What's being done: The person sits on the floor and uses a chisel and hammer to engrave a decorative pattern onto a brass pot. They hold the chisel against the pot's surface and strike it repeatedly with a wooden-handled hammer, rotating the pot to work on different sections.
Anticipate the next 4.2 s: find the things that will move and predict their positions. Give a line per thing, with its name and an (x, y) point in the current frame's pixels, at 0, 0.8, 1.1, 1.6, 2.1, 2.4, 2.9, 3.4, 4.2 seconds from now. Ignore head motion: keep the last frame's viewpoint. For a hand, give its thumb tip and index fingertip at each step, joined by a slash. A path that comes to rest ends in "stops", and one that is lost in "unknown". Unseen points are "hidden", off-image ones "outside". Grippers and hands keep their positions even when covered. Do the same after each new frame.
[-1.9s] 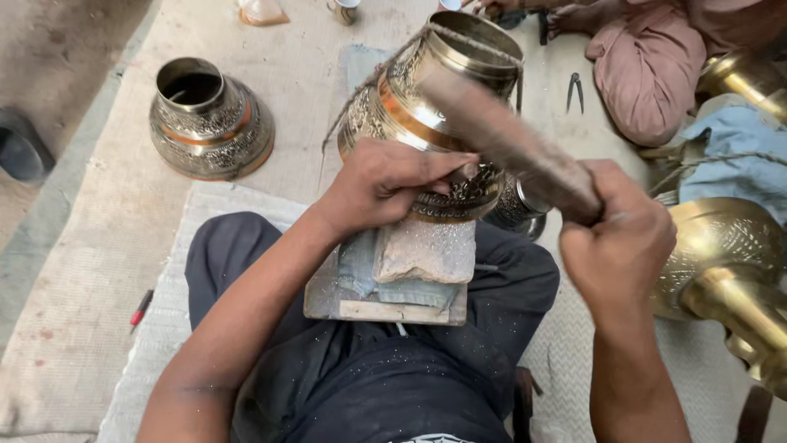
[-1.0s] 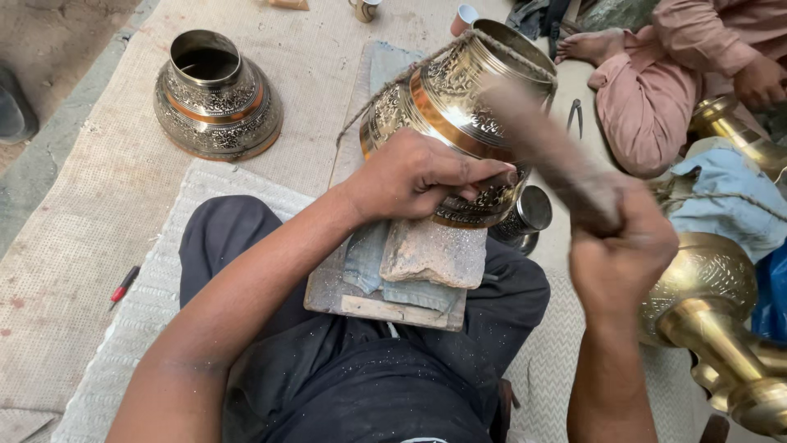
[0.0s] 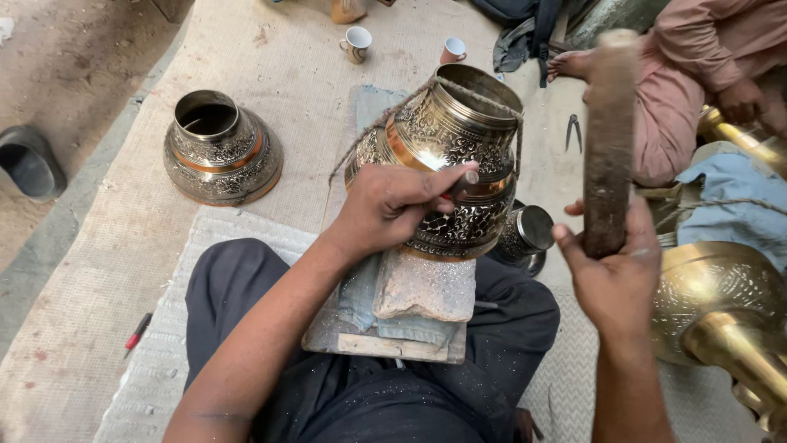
wooden mallet stick: (610, 148) (492, 184) (550, 152) (504, 158) (583, 134) (570, 155) (541, 175) (560, 166) (561, 160)
metal chisel with red band: (462, 185) (441, 206) (446, 194) (444, 188) (446, 185) (446, 186) (446, 208) stops
left hand: (430, 195)/(469, 163) (415, 201)/(459, 184) (414, 200)/(462, 185) (424, 194)/(464, 164) (433, 195)/(464, 168) (431, 195)/(461, 182) (427, 214)/(457, 185) (419, 215)/(454, 202) (414, 213)/(450, 193)
right hand: (557, 225)/(588, 205) (579, 203)/(561, 177) (563, 211)/(583, 185) (575, 178)/(563, 157) (562, 177)/(565, 165) (568, 193)/(572, 180) (611, 219)/(606, 199) (569, 195)/(573, 176) (555, 199)/(568, 174)

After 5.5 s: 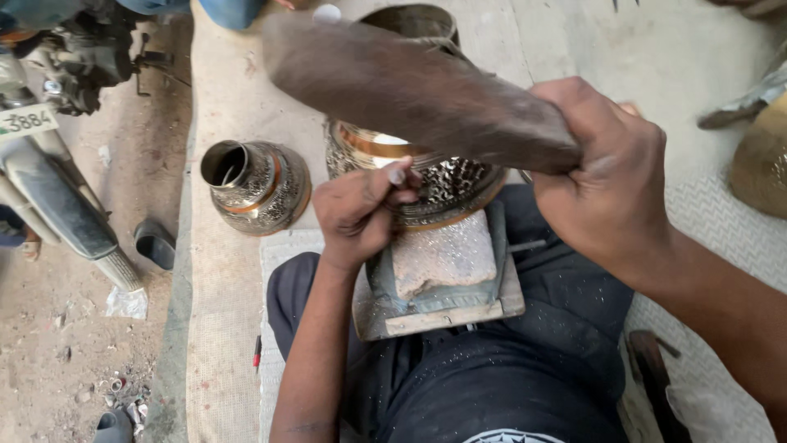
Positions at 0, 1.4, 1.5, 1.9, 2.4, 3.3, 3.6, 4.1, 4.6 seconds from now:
wooden mallet stick: (437, 101) (410, 83) (436, 132) (426, 124) (411, 103) (578, 87) (523, 61) (385, 139) (306, 94)
metal chisel with red band: (398, 181) (386, 159) (388, 161) (396, 171) (392, 157) (312, 178) (362, 174) (369, 186) (359, 185)
left hand: (387, 189)/(405, 178) (396, 167)/(397, 144) (401, 166)/(407, 156) (400, 166)/(399, 159) (396, 168)/(397, 142) (341, 188)/(302, 153) (379, 180)/(350, 150) (371, 181)/(367, 161) (371, 185)/(360, 162)
right hand: (521, 141)/(520, 121) (559, 115)/(517, 78) (565, 117)/(528, 86) (565, 120)/(527, 91) (551, 118)/(513, 80) (527, 187)/(549, 155) (552, 139)/(571, 95) (460, 107)/(421, 92) (467, 111)/(423, 85)

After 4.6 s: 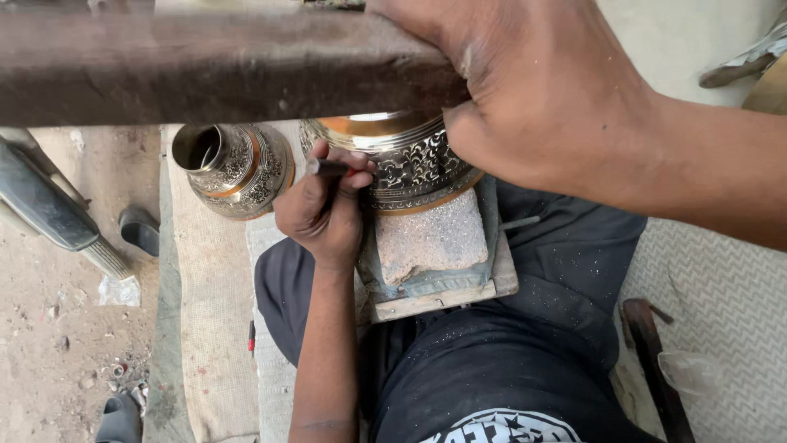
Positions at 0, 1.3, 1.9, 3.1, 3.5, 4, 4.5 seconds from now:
wooden mallet stick: (258, 68) (349, 30) (331, 43) (389, 93) (394, 87) outside (464, 13)
metal chisel with red band: (337, 169) (347, 140) (341, 141) (346, 151) (348, 149) (352, 118) (395, 111)
left hand: (351, 167)/(335, 143) (359, 145)/(334, 112) (358, 144)/(340, 117) (358, 145)/(361, 143) (365, 147)/(357, 136) (366, 133)/(346, 88) (383, 129)/(396, 83)
right hand: (450, 79)/(398, 50) (544, 75)/(506, 27) (510, 58)/(458, 13) (526, 83)/(485, 46) (541, 74)/(499, 41) (535, 6)/outside (600, 53)/outside

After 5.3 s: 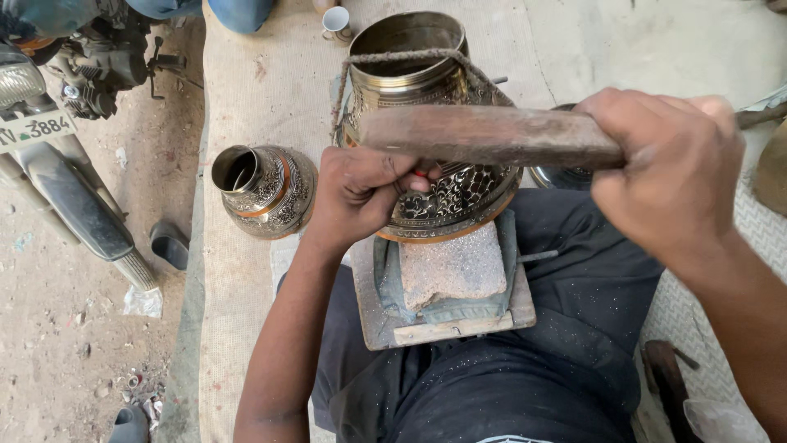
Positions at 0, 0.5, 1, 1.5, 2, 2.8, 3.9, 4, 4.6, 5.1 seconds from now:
wooden mallet stick: (510, 135) (599, 107) (501, 157) (601, 141) (530, 149) (607, 169) (561, 166) (517, 188) (530, 180) (716, 194)
metal chisel with red band: (421, 171) (423, 163) (415, 171) (419, 164) (436, 165) (454, 175) (450, 177) (445, 183) (449, 177) (474, 174)
left hand: (408, 172)/(435, 141) (405, 172)/(434, 147) (394, 175)/(426, 151) (400, 174)/(433, 147) (415, 171)/(449, 144) (426, 177)/(468, 161) (422, 181)/(465, 161) (426, 179)/(469, 162) (422, 176)/(466, 156) (427, 178)/(487, 152)
right hand: (583, 133)/(587, 114) (589, 152)/(587, 125) (595, 169)/(588, 143) (602, 189)/(599, 159) (591, 170)/(584, 153) (589, 190)/(608, 170) (600, 218)/(605, 206) (595, 219)/(609, 198) (603, 226)/(605, 205) (599, 210)/(631, 181)

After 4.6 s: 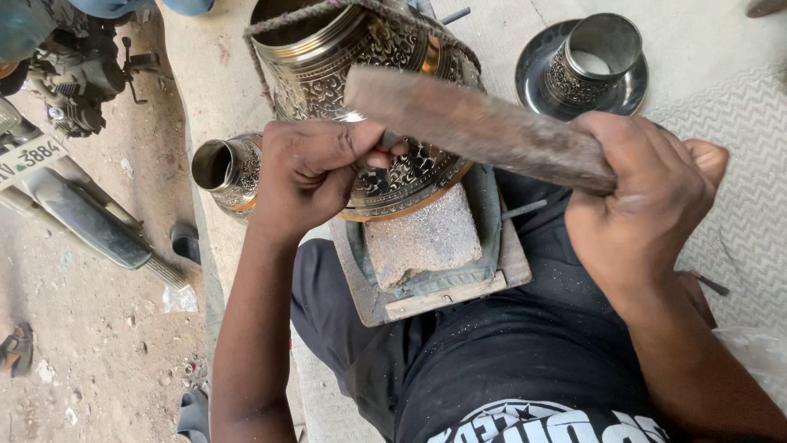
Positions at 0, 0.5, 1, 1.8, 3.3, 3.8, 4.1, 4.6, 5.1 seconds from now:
wooden mallet stick: (486, 127) (707, 106) (628, 69) (608, 145) (540, 159) (639, 123) (559, 117) (591, 93) (719, 60)
metal chisel with red band: (387, 141) (412, 133) (373, 141) (394, 171) (404, 168) (400, 164) (397, 163) (429, 157) (423, 154)
left hand: (363, 145)/(394, 116) (367, 147)/(416, 107) (353, 159)/(368, 121) (365, 170)/(391, 162) (375, 160)/(401, 158) (381, 168)/(396, 155) (382, 167)/(397, 152) (387, 170)/(404, 166) (398, 165)/(419, 141)
right hand: (577, 167)/(572, 142) (572, 148)/(602, 107) (545, 176)/(575, 154) (512, 160)/(531, 131) (533, 159)/(538, 150) (542, 160)/(560, 144) (576, 137)/(579, 126) (573, 131)/(585, 113) (560, 125)/(579, 110)

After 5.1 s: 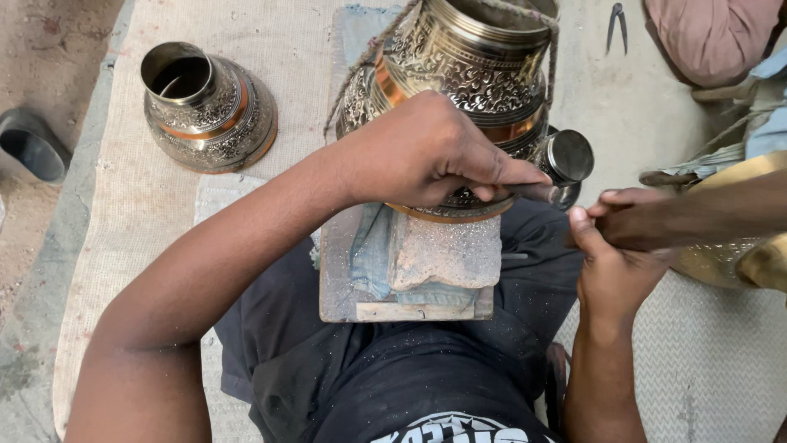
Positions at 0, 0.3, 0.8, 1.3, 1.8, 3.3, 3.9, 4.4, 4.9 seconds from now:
wooden mallet stick: (707, 215) (594, 191) (670, 215) (609, 189) (698, 208) (629, 168) (656, 211) (621, 205) (706, 238)
metal chisel with red band: (531, 192) (526, 187) (533, 187) (528, 190) (498, 179) (501, 192) (507, 191) (503, 193) (515, 204)
left hand: (489, 188)/(545, 181) (487, 191)/(515, 183) (489, 188)/(525, 180) (492, 189)/(547, 178) (463, 183)/(525, 166) (467, 197)/(516, 180) (468, 187)/(518, 180) (459, 188)/(514, 182) (479, 209)/(531, 194)
right hand: (577, 209)/(600, 205) (576, 202)/(603, 197) (572, 206)/(611, 193) (574, 210)/(604, 203) (580, 226)/(605, 227) (571, 203)/(596, 194) (569, 211)/(597, 200) (560, 220)/(610, 197) (610, 218)/(674, 209)

